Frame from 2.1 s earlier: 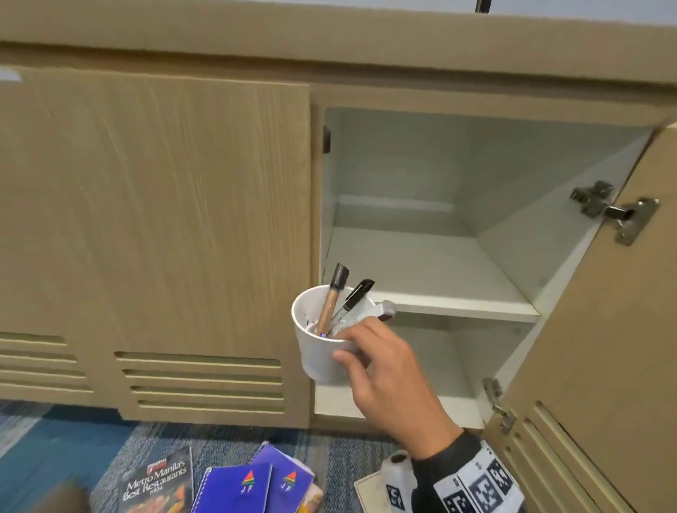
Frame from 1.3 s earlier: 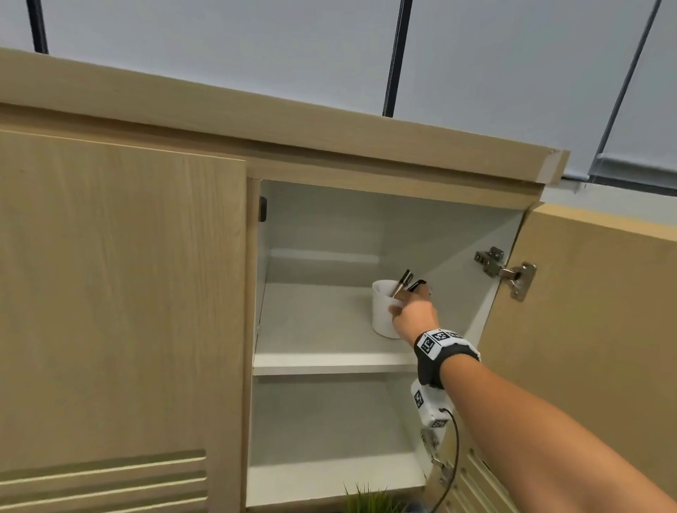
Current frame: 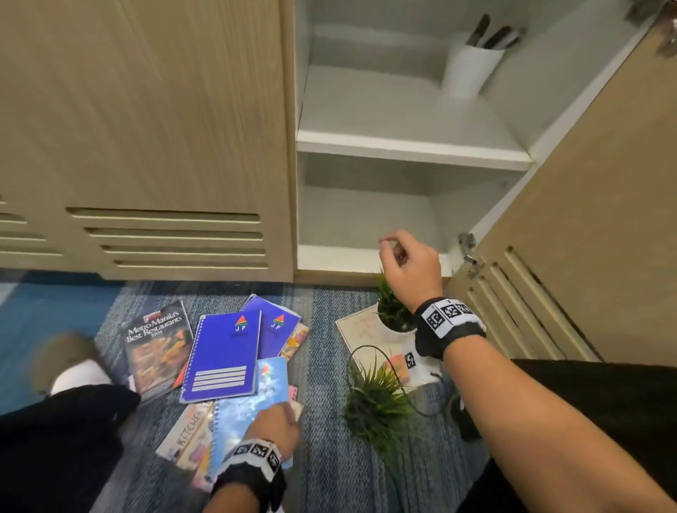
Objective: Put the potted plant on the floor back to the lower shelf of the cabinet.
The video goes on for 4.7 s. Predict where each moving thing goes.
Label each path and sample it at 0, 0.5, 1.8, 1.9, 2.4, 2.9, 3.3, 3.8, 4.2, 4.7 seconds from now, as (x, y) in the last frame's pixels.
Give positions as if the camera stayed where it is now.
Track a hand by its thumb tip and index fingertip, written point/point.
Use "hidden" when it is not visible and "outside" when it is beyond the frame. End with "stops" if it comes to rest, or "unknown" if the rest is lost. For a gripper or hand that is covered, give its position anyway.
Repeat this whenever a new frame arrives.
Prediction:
plant in white pot: (395, 312) (404, 307) (431, 258) (437, 237) (438, 211) (429, 209) (428, 204) (433, 194) stops
plant in black pot: (378, 407) (377, 414) (373, 323) (377, 288) (373, 210) (366, 212) (376, 204) (380, 198) stops

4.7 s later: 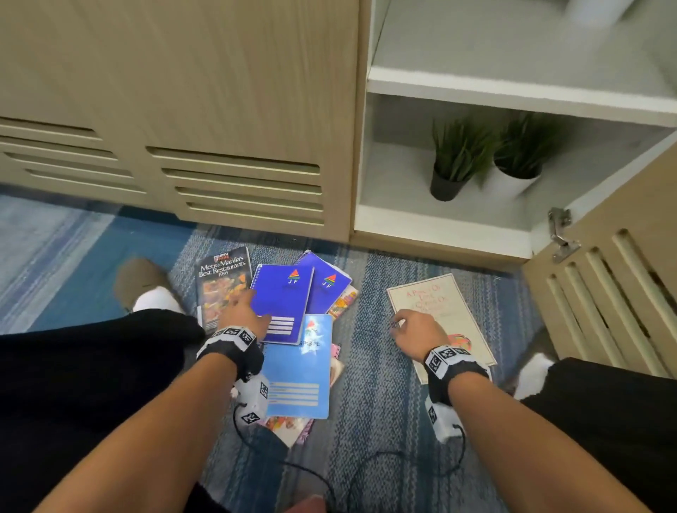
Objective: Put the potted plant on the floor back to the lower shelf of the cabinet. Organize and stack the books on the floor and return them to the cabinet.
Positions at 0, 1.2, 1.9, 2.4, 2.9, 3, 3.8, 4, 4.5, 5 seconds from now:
dark blue spiral notebook: (279, 304) (333, 347) (367, 354) (401, 339) (406, 331) (411, 322) (419, 287) (401, 314) (402, 353) (411, 357)
light blue spiral notebook: (297, 368) (299, 381) (330, 366) (352, 356) (361, 339) (363, 328) (369, 287) (353, 324) hidden hidden
pink spiral notebook: (334, 352) (334, 352) (334, 352) (334, 352) (334, 352) (334, 352) (334, 352) (304, 382) (321, 332) (368, 285)
Kitchen Secrets cookbook: (288, 425) (288, 425) (288, 425) (297, 367) (314, 387) (329, 385) (402, 355) (444, 316) stops
left hand: (266, 317)/(255, 296) (316, 354)/(305, 341) (348, 334)/(343, 320) (278, 348)/(251, 332) (296, 369)/(280, 361) (313, 355)/(301, 349) (343, 319)/(355, 314) (281, 358)/(262, 347) (295, 317)/(300, 308) (335, 296)/(338, 277)
right hand: (392, 332)/(392, 325) (341, 369)/(344, 360) (366, 356)/(360, 345) (400, 343)/(400, 334) (410, 334)/(409, 325) (416, 326)/(416, 315) (425, 289)/(419, 281) (406, 313)/(405, 303) (408, 351)/(406, 344) (411, 347)/(408, 340)

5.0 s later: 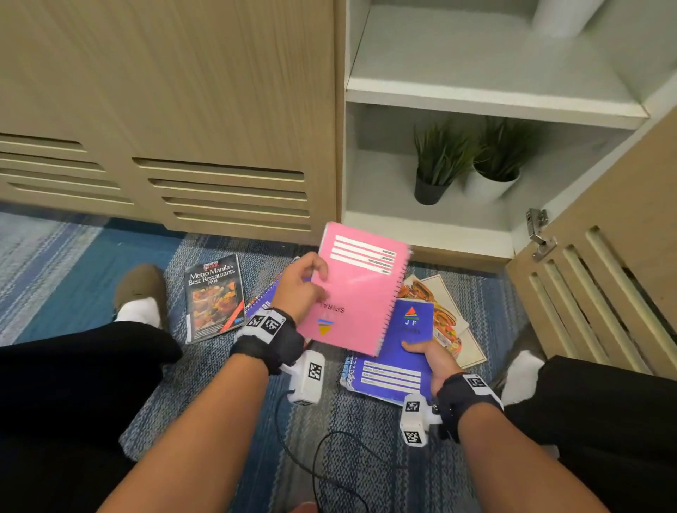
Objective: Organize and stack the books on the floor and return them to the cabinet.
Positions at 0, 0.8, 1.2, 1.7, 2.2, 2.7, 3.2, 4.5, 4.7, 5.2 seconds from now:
dark blue spiral notebook: (395, 354) (387, 314) (370, 316) (364, 275) (383, 291) (377, 310) hidden hidden hidden hidden
dark blue spiral notebook: (263, 303) (263, 303) (263, 303) (263, 303) (298, 289) (305, 299) (383, 353) (340, 323) (340, 331) (344, 346)
light blue spiral notebook: hidden hidden hidden hidden (326, 345) (329, 370) hidden hidden hidden hidden
pink spiral notebook: (354, 288) (356, 367) (349, 356) (366, 335) (373, 344) (374, 365) (374, 387) hidden hidden hidden
left hand: (322, 299)/(324, 280) (349, 311)/(374, 315) (357, 313)/(344, 271) (358, 318)/(343, 317) (280, 325)/(250, 293) (278, 320)/(273, 307) (356, 369)/(344, 355) (328, 360)/(314, 322) (319, 373)/(311, 333) (323, 366)/(323, 348)
right hand: (400, 348)/(396, 342) (384, 328)/(382, 327) (357, 342)/(356, 335) (375, 323)/(367, 322) (382, 337)/(377, 332) (381, 356)/(379, 348) (412, 319)/(383, 327) (366, 357)/(366, 322) (365, 368)/(366, 335) (361, 371)/(362, 348)

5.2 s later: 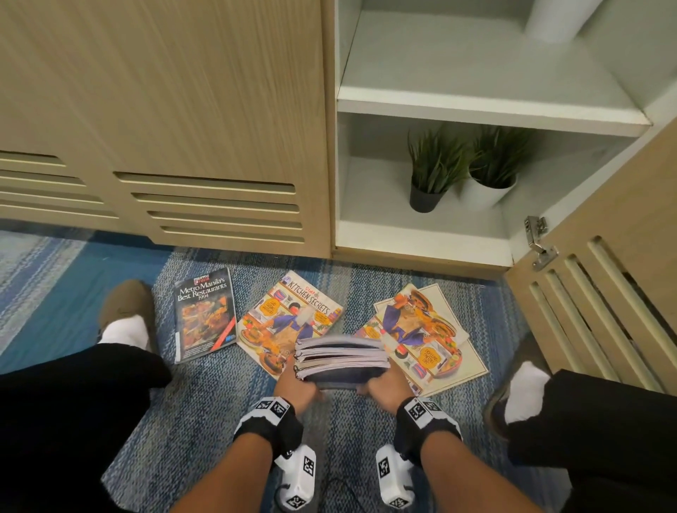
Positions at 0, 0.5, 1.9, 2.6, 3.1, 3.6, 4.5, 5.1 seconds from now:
dark blue spiral notebook: (341, 378) (343, 361) hidden hidden hidden (380, 193) stops
left hand: (319, 385)/(319, 365) (330, 371)/(321, 350) unknown
right hand: (359, 390)/(360, 364) (352, 371)/(354, 354) unknown

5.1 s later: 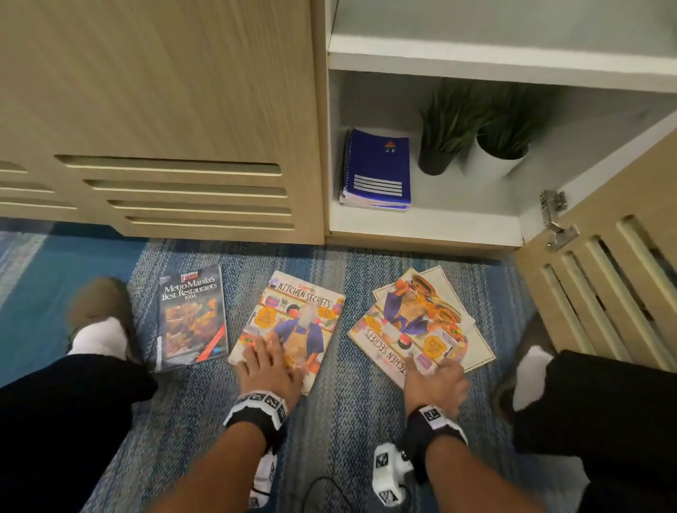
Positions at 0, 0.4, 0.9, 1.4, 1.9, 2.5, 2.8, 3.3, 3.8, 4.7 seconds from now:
Kitchen Secrets cookbook: (410, 330) (410, 337) (406, 334) (407, 326) (371, 312) (313, 348) (310, 356) (314, 359) (317, 353) (344, 360)
Kitchen Secrets cookbook: (289, 330) (306, 361) (308, 371) (315, 383) outside outside hidden hidden hidden hidden
cream cookbook: (465, 326) (465, 326) (465, 326) (465, 326) (465, 326) (422, 327) (433, 323) (424, 330) (411, 335) (347, 423)
left hand: (299, 366)/(270, 337) (319, 408)/(292, 372) (311, 417)/(293, 371) (314, 416)/(294, 373) (311, 349)/(268, 315) (285, 365)/(284, 366) (298, 373)/(273, 357) (308, 366)/(261, 361) (299, 372)/(292, 347) (272, 345)/(265, 336)
right hand: (407, 362)/(438, 366) (423, 373)/(430, 378) (410, 362)/(415, 372) (418, 358)/(418, 363) (402, 301)/(384, 293) (428, 324)/(442, 313) (434, 371)/(464, 370) (426, 363)/(473, 337) (430, 371)/(447, 347) (362, 376)/(366, 371)

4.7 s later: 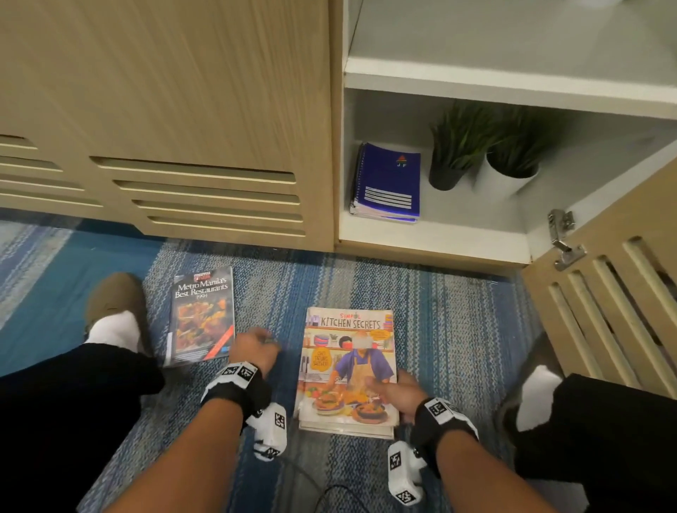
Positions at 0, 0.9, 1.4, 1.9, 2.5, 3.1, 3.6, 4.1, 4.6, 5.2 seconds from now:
Kitchen Secrets cookbook: (348, 368) (350, 368) (382, 360) (382, 363) (399, 317) (398, 321) hidden hidden hidden hidden
Metro Manila's Best Restaurants book: (202, 315) (251, 355) (341, 356) (337, 362) (346, 330) (342, 335) (337, 339) (341, 338) (337, 342) (345, 342)
left hand: (278, 347)/(271, 338) (239, 371)/(231, 372) (321, 374)/(319, 362) (335, 375)/(309, 372) (330, 360)/(316, 321) (297, 341)/(307, 314) (300, 345)/(309, 321) (306, 358)/(309, 323) (292, 342)/(300, 329) (298, 349)/(297, 338)
right hand: (364, 384)/(369, 380) (363, 383)/(373, 380) (377, 363)/(374, 385) (353, 383)/(362, 379) (364, 356)/(379, 325) (364, 337)/(381, 316) (360, 355)/(377, 317) (354, 355)/(369, 324) (361, 356)/(371, 328) (364, 357)/(371, 331)

